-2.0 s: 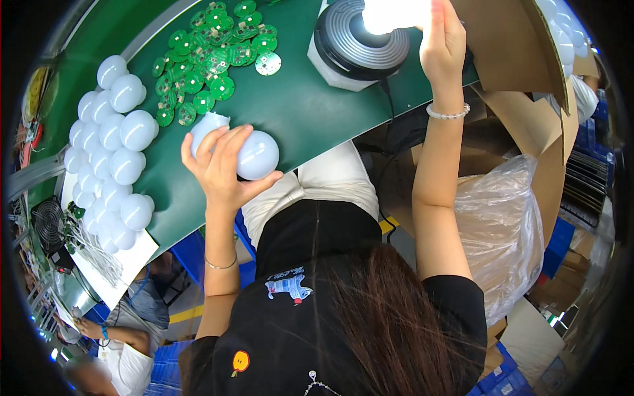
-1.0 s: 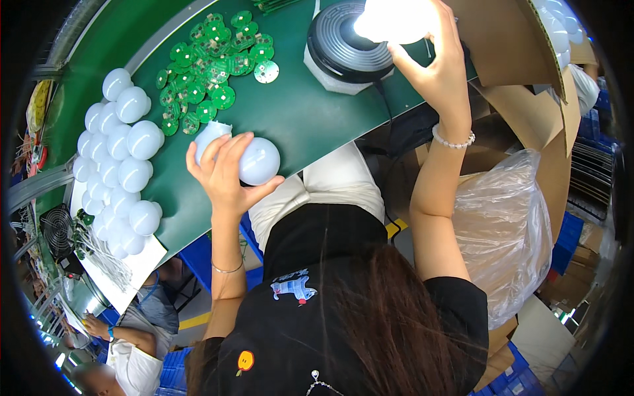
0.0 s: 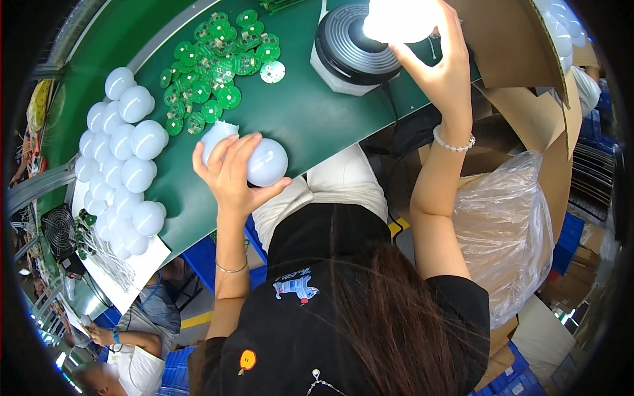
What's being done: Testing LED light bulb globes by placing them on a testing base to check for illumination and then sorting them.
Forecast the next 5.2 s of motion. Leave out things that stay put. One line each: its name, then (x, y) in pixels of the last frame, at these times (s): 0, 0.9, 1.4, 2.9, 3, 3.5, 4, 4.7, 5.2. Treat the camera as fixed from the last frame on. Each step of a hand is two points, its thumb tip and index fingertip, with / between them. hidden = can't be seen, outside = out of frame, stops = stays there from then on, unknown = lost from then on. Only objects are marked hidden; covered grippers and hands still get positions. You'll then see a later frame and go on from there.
white LED bulb globe: (402, 18) (398, 17) (389, 13) (384, 18) (383, 13) (407, 21) (385, 8) (89, 170) (80, 176)
white LED bulb globe: (218, 142) (218, 142) (217, 141) (218, 141) (217, 141) (218, 141) (222, 141) (242, 129) (244, 129)
white LED bulb globe: (265, 162) (264, 162) (263, 161) (262, 161) (262, 162) (263, 162) (267, 160) (289, 149) (290, 149)
left hand: (292, 176)/(256, 138) (290, 175)/(252, 138) (289, 175)/(253, 138) (290, 175)/(252, 138) (290, 176)/(252, 138) (290, 175)/(256, 139) (294, 174)/(261, 137) (312, 167)/(284, 130) (307, 136)/(302, 111)
right hand: (389, 44)/(416, 2) (381, 43)/(412, 2) (371, 26)/outside (377, 41)/(400, 5) (371, 32)/(394, 0) (388, 42)/(414, 7) (355, 29)/outside (109, 173)/(76, 156) (84, 170)/(73, 179)

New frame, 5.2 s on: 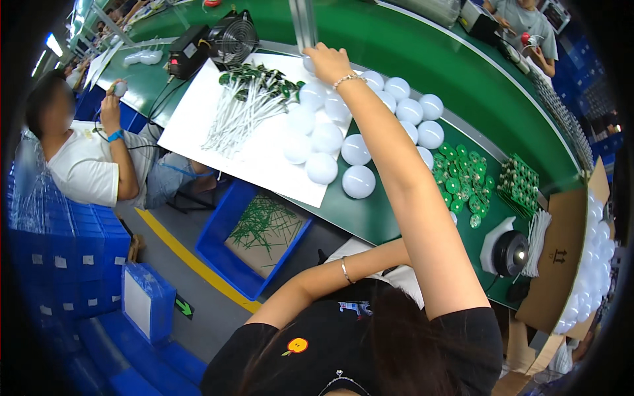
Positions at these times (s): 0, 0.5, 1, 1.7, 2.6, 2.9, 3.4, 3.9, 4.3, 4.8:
white LED bulb globe: (437, 222) (437, 223) (436, 231) (510, 268) (529, 259) (530, 248) stops
white LED bulb globe: (443, 258) (443, 258) (427, 275) (399, 235) stops
left hand: (440, 258)/(452, 245) (441, 276)/(458, 246) (420, 291)/(439, 266) (406, 252)/(408, 216) (401, 247)/(401, 213) (400, 246)/(400, 210) (398, 245)/(398, 210) (398, 246)/(399, 210) (400, 246)/(402, 213) (400, 246)/(404, 214)
right hand: (317, 66)/(303, 53) (336, 81)/(319, 56) (451, 253)/(447, 240) (492, 267)/(524, 259) (514, 264)/(540, 254) (515, 249)/(539, 246) (516, 251)/(533, 247) (535, 256)/(539, 246) (529, 246)/(535, 243) (535, 258)/(540, 247)

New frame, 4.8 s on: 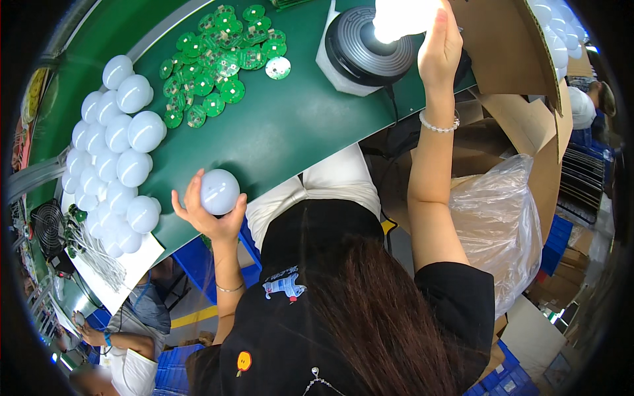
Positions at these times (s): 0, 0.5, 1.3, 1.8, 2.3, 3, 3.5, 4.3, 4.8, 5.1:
white LED bulb globe: (404, 14) (406, 16) (407, 19) (406, 20) (410, 28) (399, 18) (386, 17) (396, 19) (396, 17) (413, 46)
right hand: (424, 16)/outside (383, 14)/outside (413, 44)/(420, 13) (390, 32)/outside (396, 46)/(424, 10) (365, 30)/(376, 0) (398, 5)/outside (416, 9)/outside (370, 40)/outside (395, 74)/(406, 13)

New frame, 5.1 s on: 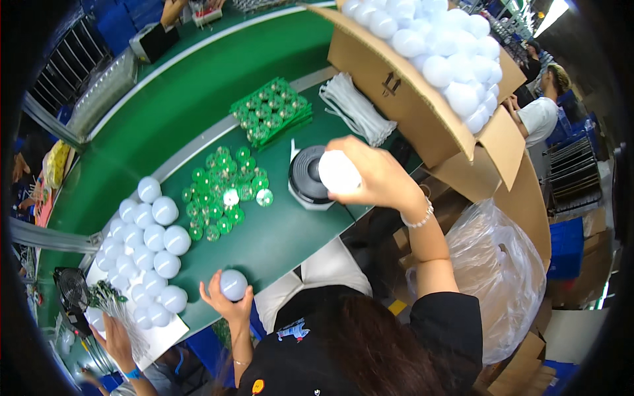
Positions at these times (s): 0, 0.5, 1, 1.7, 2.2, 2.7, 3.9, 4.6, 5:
white LED bulb globe: (340, 171) outside outside (450, 13) (448, 14) hidden hidden hidden hidden
white LED bulb globe: (233, 285) (232, 283) (230, 284) (228, 286) (227, 284) (228, 283) (294, 267) (358, 157) (331, 141)
left hand: (249, 285)/(217, 274) (249, 284)/(217, 273) (247, 282)/(215, 276) (243, 283)/(210, 278) (243, 282)/(211, 278) (245, 285)/(211, 274) (279, 281)/(279, 255) (275, 265)/(276, 261) (279, 260)/(277, 257)
right hand: (333, 193)/(330, 150) outside outside (445, 3)/(448, 5) (446, 3)/(448, 5) (494, 18)/(489, 5) (301, 291)/(294, 245) (345, 175)/(371, 134) (323, 168)/(323, 147)

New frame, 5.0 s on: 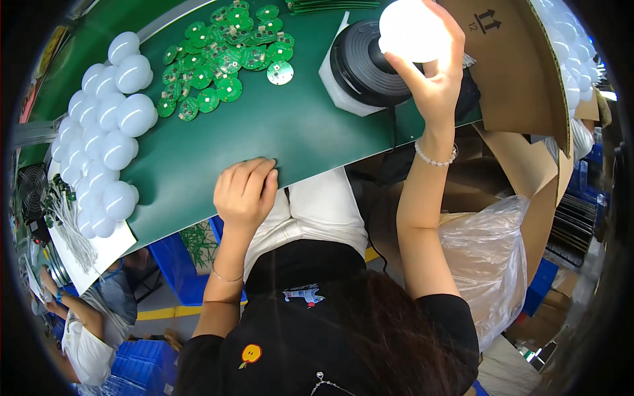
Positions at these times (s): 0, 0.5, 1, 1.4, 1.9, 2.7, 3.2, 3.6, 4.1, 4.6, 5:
white LED bulb globe: (413, 30) (428, 51) (423, 36) (424, 38) (420, 40) (417, 32) (428, 38) (417, 32) (427, 34) (419, 33) (425, 35)
right hand: (384, 60)/(399, 30) (407, 74)/(449, 31) (387, 50)/(426, 9) (402, 61)/(433, 22) (401, 67)/(445, 25) (398, 55)/(438, 9) (408, 60)/(452, 23) (405, 53)/(450, 15) (403, 62)/(444, 18) (396, 53)/(444, 10) (397, 58)/(440, 16)

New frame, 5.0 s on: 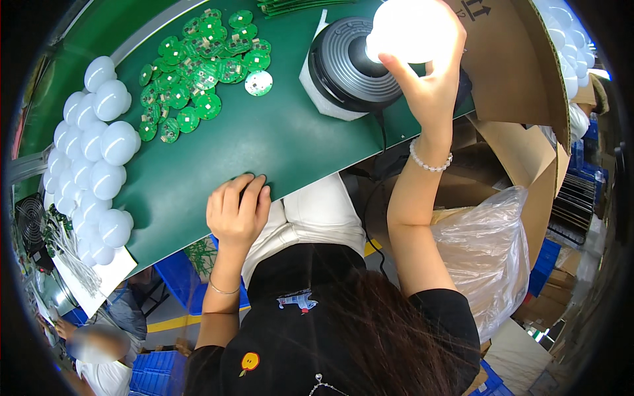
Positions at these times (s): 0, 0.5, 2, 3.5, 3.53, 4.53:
white LED bulb globe: (410, 29) (391, 25) (402, 30) (401, 37) (400, 38) (392, 34)
right hand: (381, 56)/(426, 8) (364, 56)/(415, 9) (372, 58)/(429, 16) (404, 80)/(407, 7) (404, 81)/(408, 7) (374, 66)/(400, 4)

